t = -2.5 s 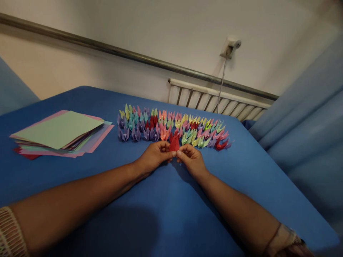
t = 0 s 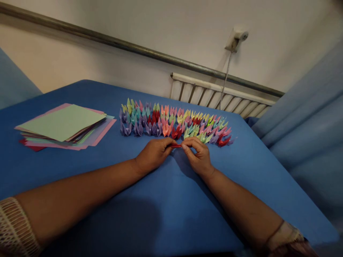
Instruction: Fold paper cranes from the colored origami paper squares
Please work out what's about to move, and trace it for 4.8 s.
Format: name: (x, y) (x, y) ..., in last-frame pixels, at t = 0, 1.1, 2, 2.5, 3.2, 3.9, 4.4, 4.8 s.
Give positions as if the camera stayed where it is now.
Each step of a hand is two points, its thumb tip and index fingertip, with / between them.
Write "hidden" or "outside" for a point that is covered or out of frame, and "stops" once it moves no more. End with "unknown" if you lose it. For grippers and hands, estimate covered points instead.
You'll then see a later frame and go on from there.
red origami paper crane: (176, 146) (176, 150) (176, 157) (178, 151) (177, 149) (176, 148) stops
left hand: (173, 148)/(178, 147) (174, 152)/(177, 153) (183, 159)/(180, 160) (183, 153)/(181, 153) (182, 149)/(179, 150) (183, 149)/(180, 151) (183, 147)/(179, 148) (182, 147)/(178, 147)
right hand: (184, 146)/(181, 147) (183, 149)/(180, 149) (179, 150)/(180, 153) (189, 140)/(184, 142) (182, 148)/(182, 145) stops

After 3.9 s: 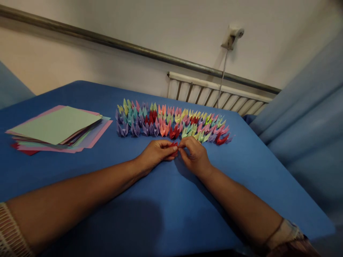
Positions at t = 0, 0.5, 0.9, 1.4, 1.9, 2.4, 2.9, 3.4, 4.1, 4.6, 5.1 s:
left hand: (181, 148)/(177, 151) (180, 147)/(177, 148) (179, 147)/(176, 147) stops

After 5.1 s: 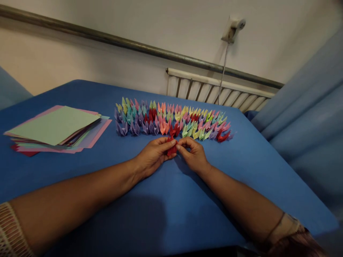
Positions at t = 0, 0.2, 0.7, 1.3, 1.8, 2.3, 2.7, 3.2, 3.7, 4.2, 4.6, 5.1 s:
red origami paper crane: (171, 146) (171, 147) (171, 147) (175, 139) (176, 138) (175, 138) (176, 138) (177, 139) (179, 143) (175, 148) (174, 149) (175, 151)
left hand: (178, 143)/(175, 143) (178, 144)/(175, 144) (179, 145)/(175, 145) (177, 143)/(175, 140) (176, 142)/(173, 139) (174, 137)/(175, 138) (178, 143)/(175, 140) (179, 148)/(175, 142) (178, 146)/(179, 141) (176, 150)/(174, 150) (172, 150)/(170, 150) (175, 152)/(174, 152)
right hand: (178, 147)/(177, 148) (178, 147)/(177, 149) (177, 148)/(177, 149) (180, 143)/(181, 143) (181, 142)/(182, 143) (180, 143)/(180, 144) (180, 143)/(183, 143) (178, 145)/(179, 142) (179, 146)/(179, 145) (179, 152)/(179, 151) (180, 152)/(181, 151) (179, 154)/(179, 154)

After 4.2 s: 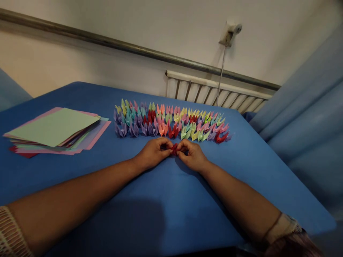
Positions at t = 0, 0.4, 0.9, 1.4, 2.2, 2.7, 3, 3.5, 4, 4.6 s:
left hand: (175, 151)/(173, 151) (171, 151)/(169, 151) (174, 153)/(173, 153) (171, 153)/(171, 153) (171, 159)/(172, 158) (171, 157)/(171, 157) (171, 154)/(170, 155) stops

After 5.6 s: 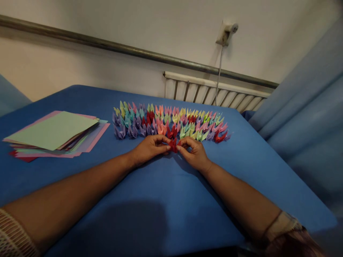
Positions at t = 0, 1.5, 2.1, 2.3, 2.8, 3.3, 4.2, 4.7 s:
red origami paper crane: (173, 144) (171, 140) (172, 144) (174, 148) (172, 150) (173, 152) (173, 155) (174, 155)

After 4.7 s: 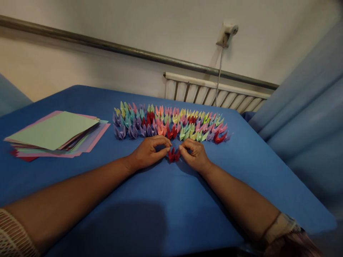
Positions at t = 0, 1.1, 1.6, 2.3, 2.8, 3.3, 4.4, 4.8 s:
red origami paper crane: (174, 156) (173, 156) (172, 157) (173, 156) (171, 155) (135, 154) (98, 131) (101, 133)
left hand: (170, 149)/(170, 152) (171, 154)/(172, 156) (171, 155)/(170, 157) (171, 155)/(172, 156) (170, 153)/(170, 155) (131, 152)/(131, 153) (95, 132)/(97, 132) (95, 134)/(98, 134)
right hand: (181, 147)/(182, 154) (176, 154)/(175, 151) (180, 155)/(179, 155) (179, 154)/(178, 153) (179, 152)/(178, 152) (179, 154)/(178, 155) (138, 165)/(133, 161) (109, 134)/(121, 134)

